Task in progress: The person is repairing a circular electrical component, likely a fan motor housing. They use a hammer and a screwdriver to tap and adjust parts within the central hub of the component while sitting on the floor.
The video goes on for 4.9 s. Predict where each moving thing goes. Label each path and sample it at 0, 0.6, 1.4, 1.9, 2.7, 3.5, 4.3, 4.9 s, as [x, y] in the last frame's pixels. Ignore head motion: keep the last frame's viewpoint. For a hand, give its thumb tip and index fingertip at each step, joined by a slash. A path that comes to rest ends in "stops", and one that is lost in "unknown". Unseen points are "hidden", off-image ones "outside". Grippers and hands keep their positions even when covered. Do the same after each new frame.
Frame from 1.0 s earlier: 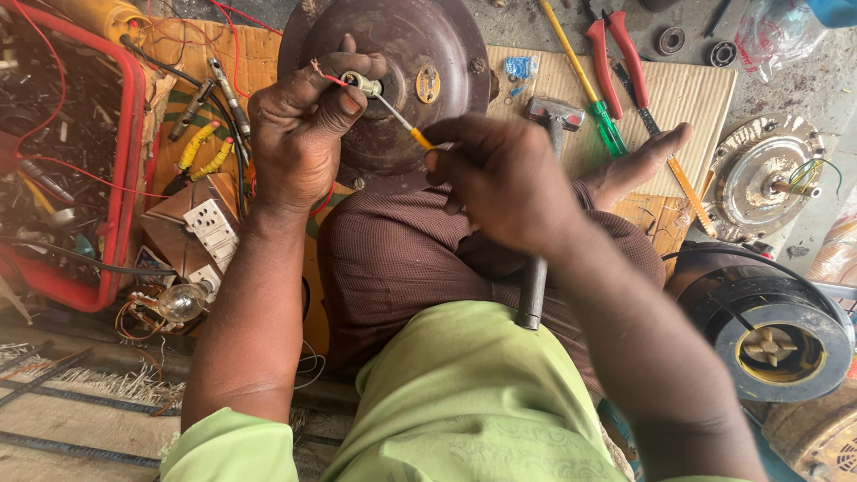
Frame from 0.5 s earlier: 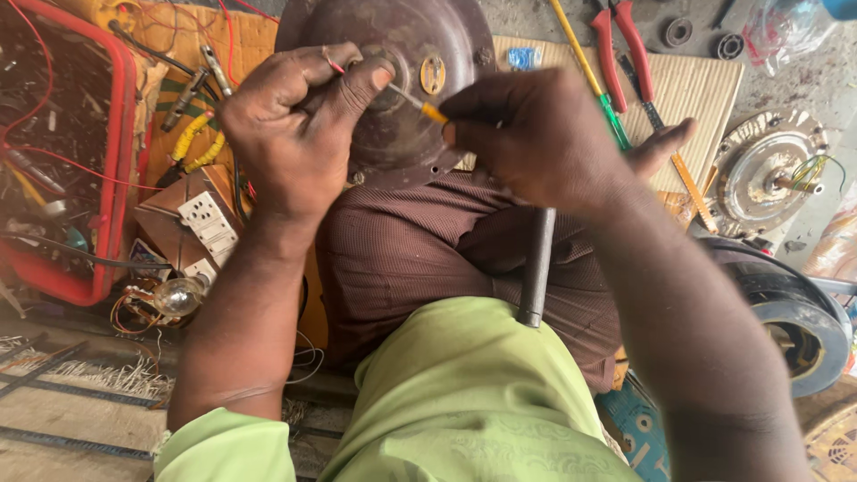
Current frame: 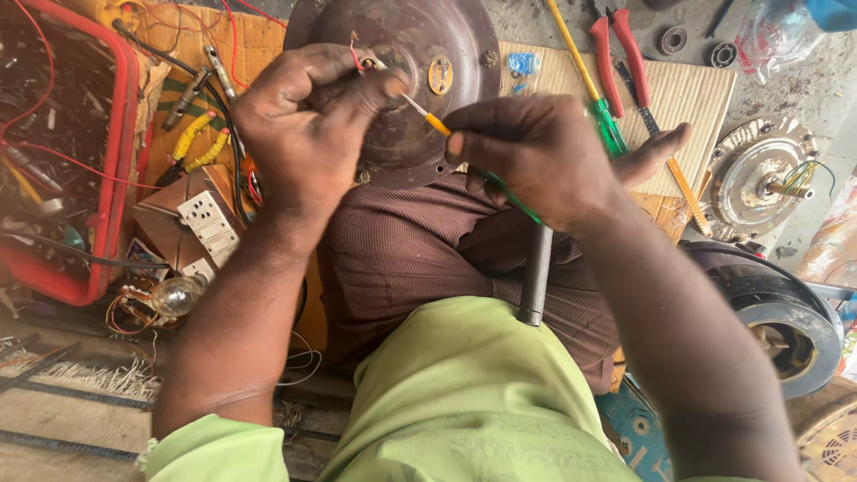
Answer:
screwdriver with green handle and yellow shaft: [446, 131] [452, 102] [446, 133] [450, 102] [453, 140] [454, 107] [453, 133] [436, 111]
thin red motor lead wires: [358, 59] [371, 56] [369, 55] [381, 59] [382, 63] [384, 59] [399, 60] [398, 78]
left hand: [393, 75]/[363, 67] [396, 70]/[365, 77] [406, 66]/[368, 76] [398, 68]/[377, 72] [406, 72]/[387, 62] [405, 75]/[391, 56] [389, 76]/[396, 52] [394, 77]/[402, 51]
right hand: [457, 144]/[448, 125] [467, 116]/[458, 99] [453, 149]/[444, 125] [477, 125]/[455, 105] [456, 156]/[442, 128] [473, 130]/[457, 110] [462, 153]/[452, 130] [449, 125]/[433, 102]

